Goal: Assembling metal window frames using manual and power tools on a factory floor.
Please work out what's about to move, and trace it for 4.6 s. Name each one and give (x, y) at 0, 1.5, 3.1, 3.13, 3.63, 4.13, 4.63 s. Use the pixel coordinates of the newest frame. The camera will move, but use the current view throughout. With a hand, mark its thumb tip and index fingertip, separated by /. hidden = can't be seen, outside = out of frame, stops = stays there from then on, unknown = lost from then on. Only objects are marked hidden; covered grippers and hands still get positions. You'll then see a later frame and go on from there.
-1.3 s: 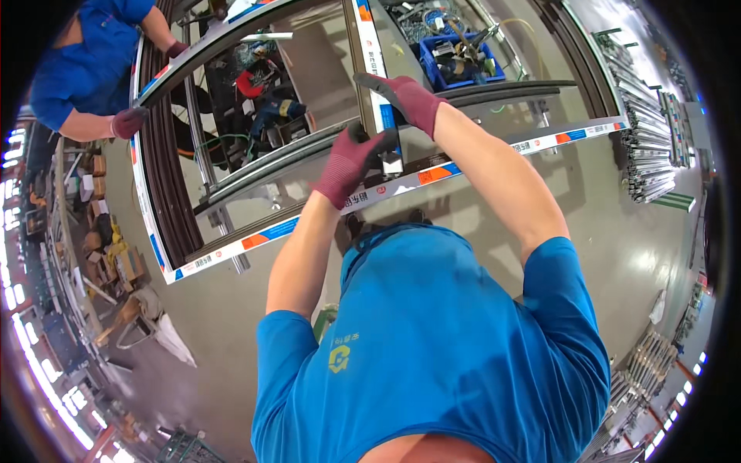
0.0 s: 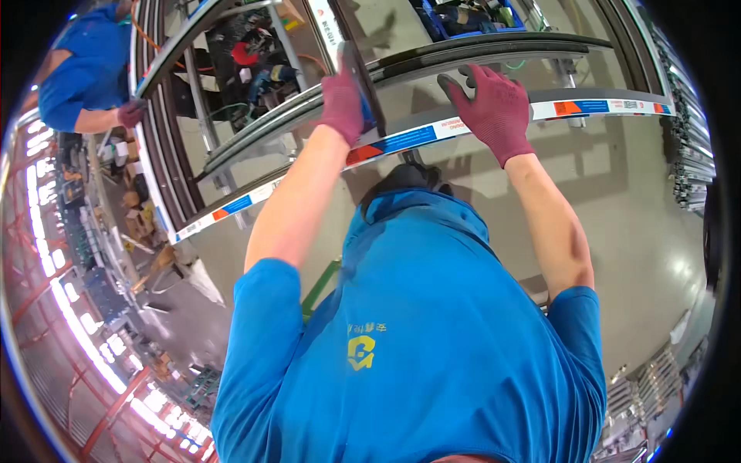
short aluminium crossbar with printed film: (337, 41) (335, 34) (325, 12) stops
pneumatic screwdriver with yellow hose: outside outside outside outside outside outside (539, 3)
bunch of small blue screws: hidden hidden outside outside (468, 13) (436, 73) (422, 91)
left hand: (337, 54)/(352, 67) (398, 120)/(359, 107) (414, 63)/(381, 54) (428, 55)/(406, 39) (462, 17)/(453, 0) (433, 83)/(427, 65) (407, 79)/(403, 74)
right hand: (455, 89)/(470, 75) (481, 59)/(488, 43) outside outside (478, 13)/(474, 19) outside (570, 18)/(564, 6)

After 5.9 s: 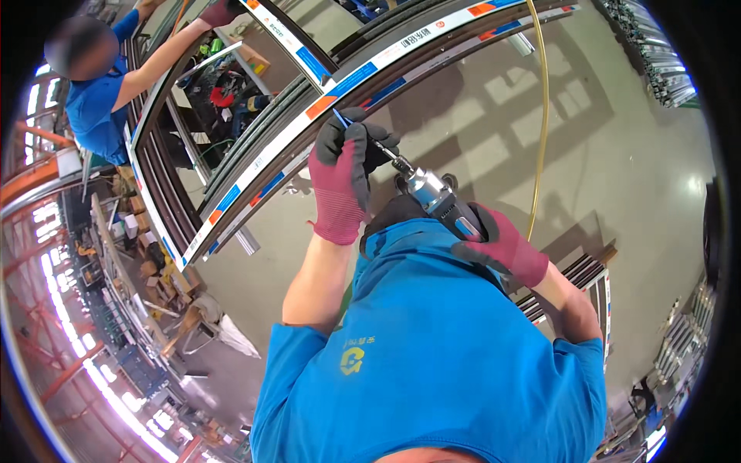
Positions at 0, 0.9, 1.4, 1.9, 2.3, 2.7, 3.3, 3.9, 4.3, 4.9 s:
pneumatic screwdriver with yellow hose: (442, 204) (401, 198) (398, 184) (394, 177) (390, 169) (390, 161) (382, 150) (383, 201) (382, 205) (396, 183)
bunch of small blue screws: (345, 123) hidden hidden hidden hidden hidden hidden (323, 140) (334, 145) (354, 115)
left hand: (356, 126)/(362, 113) (315, 83)/(323, 86) (325, 85)/(319, 87) (320, 84)/(319, 84) (320, 83)/(316, 83) (328, 84)/(326, 86) (331, 82)/(328, 85) (311, 125)/(318, 103) (327, 135)/(333, 116) (363, 120)/(374, 113)
right hand: (457, 248)/(457, 215) (405, 226)/(412, 205) (394, 209)/(404, 201) (392, 202)/(401, 190) (389, 197)/(400, 180) (387, 188)/(401, 172) (377, 181)/(399, 161) (390, 237)/(400, 204) (385, 237)/(398, 206) (392, 209)/(410, 190)

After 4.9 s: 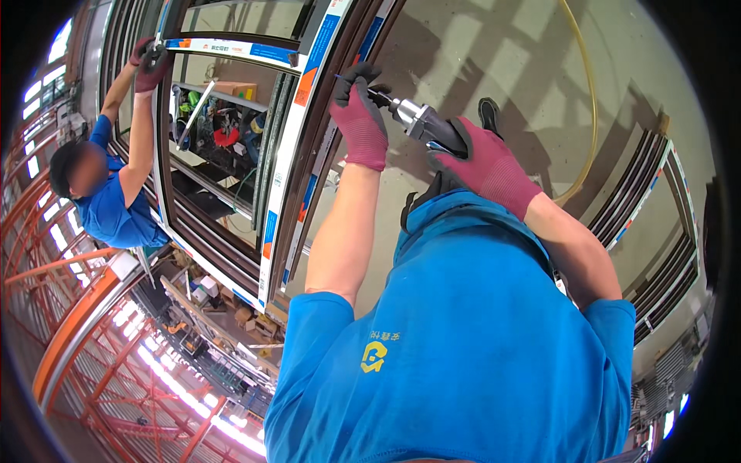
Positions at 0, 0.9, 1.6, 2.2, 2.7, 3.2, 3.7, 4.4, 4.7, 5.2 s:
pneumatic screwdriver with yellow hose: (428, 125) (417, 114) (400, 106) outside outside outside stops
long dark metal strip: hidden hidden hidden outside outside outside outside outside (289, 7) outside
left hand: (359, 79)/(366, 66) (299, 64)/(298, 76) (301, 63)/(301, 76) (321, 63)/(311, 72) (331, 84)/(315, 100) (392, 13)/(359, 11) (382, 4)/(355, 14) (308, 30)/(261, 51) (326, 41)/(282, 56) (326, 45)/(284, 62)
right hand: (440, 157)/(450, 128) (432, 143)/(439, 110) (415, 132)/(423, 103) outside outside outside outside outside (280, 33)/(282, 30) (283, 6)/(280, 8)

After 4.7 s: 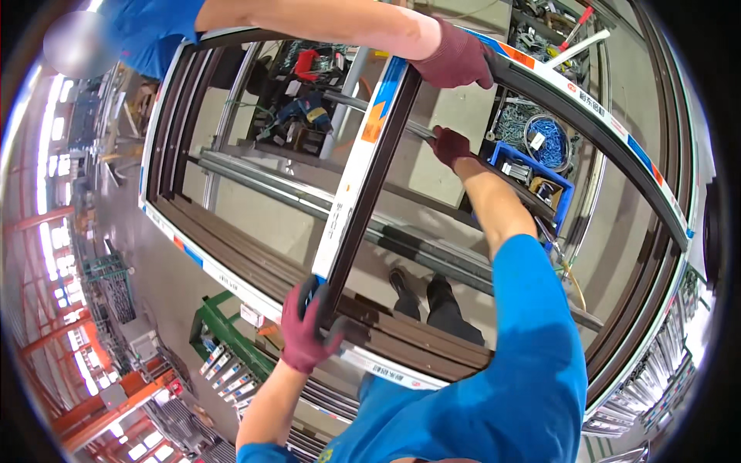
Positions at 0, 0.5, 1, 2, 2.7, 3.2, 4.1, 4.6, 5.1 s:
long dark metal strip: (463, 154) (481, 166) (468, 147) (478, 161) stops
long dark metal strip: (585, 119) (585, 119) (585, 119) (583, 124) (563, 97) hidden hidden hidden hidden
left hand: (338, 322)/(324, 286) (332, 326)/(316, 292) (340, 328)/(327, 292) (333, 318)/(326, 288) (342, 315)/(332, 284) (340, 314)/(332, 290) (565, 385)/(577, 364) (559, 384)/(561, 370) (562, 391)/(568, 376)
right hand: (429, 141)/(436, 136) (461, 158)/(462, 149) (442, 131)/(439, 125) (599, 160)/(616, 135) (626, 245)/(639, 216) (540, 357)/(553, 339) outside outside outside

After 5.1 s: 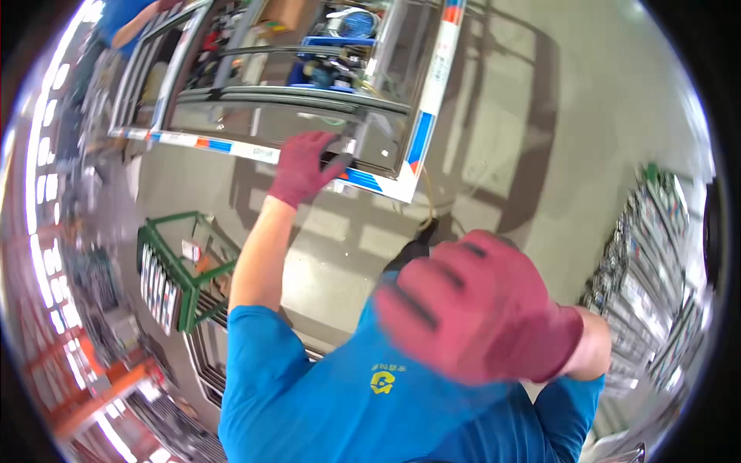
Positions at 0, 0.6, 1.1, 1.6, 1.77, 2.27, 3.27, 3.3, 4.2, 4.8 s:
left hand: (341, 161)/(335, 136) (422, 160)/(390, 144) (419, 171)/(398, 155) (419, 175)/(400, 160) (419, 173)/(398, 161) (451, 97)/(421, 92) (446, 86)/(423, 83) stops
right hand: (415, 318)/(400, 295) (559, 228)/(556, 210) (544, 129)/(535, 115) outside outside outside stops

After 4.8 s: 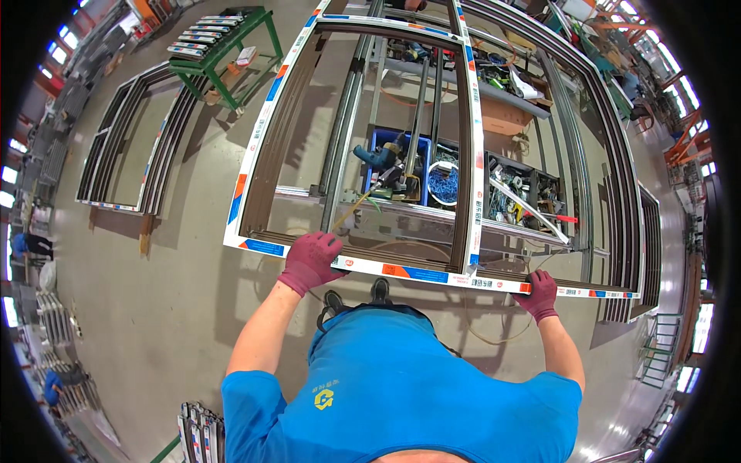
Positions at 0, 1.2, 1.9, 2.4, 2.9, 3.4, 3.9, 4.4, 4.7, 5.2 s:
large aluminium window frame: (472, 79) (472, 79) (476, 79) (468, 76) (404, 39) (275, 30) (181, 70) (123, 93) (112, 95) (89, 122)
short aluminium crossbar with printed film: (390, 25) (390, 25) (399, 25) (387, 19) (278, 27) (144, 69) (94, 101) (64, 129) (61, 131) (59, 136)
left hand: (343, 272)/(337, 250) (341, 271)/(334, 251) (338, 273)/(332, 252) (326, 258)/(317, 239) (258, 234)/(248, 214) (165, 209)/(160, 199) (118, 207)/(115, 203) (87, 202)/(85, 197) (79, 201)/(78, 198) (75, 213)/(75, 210)
right hand: (517, 294)/(530, 282) (514, 296)/(527, 280) (519, 295)/(531, 282) (516, 293)/(525, 278) (482, 271)/(501, 266) (372, 217)/(376, 196) (208, 198)/(214, 191) (118, 187)/(128, 184) (117, 180)/(125, 175) (93, 198)/(94, 192)

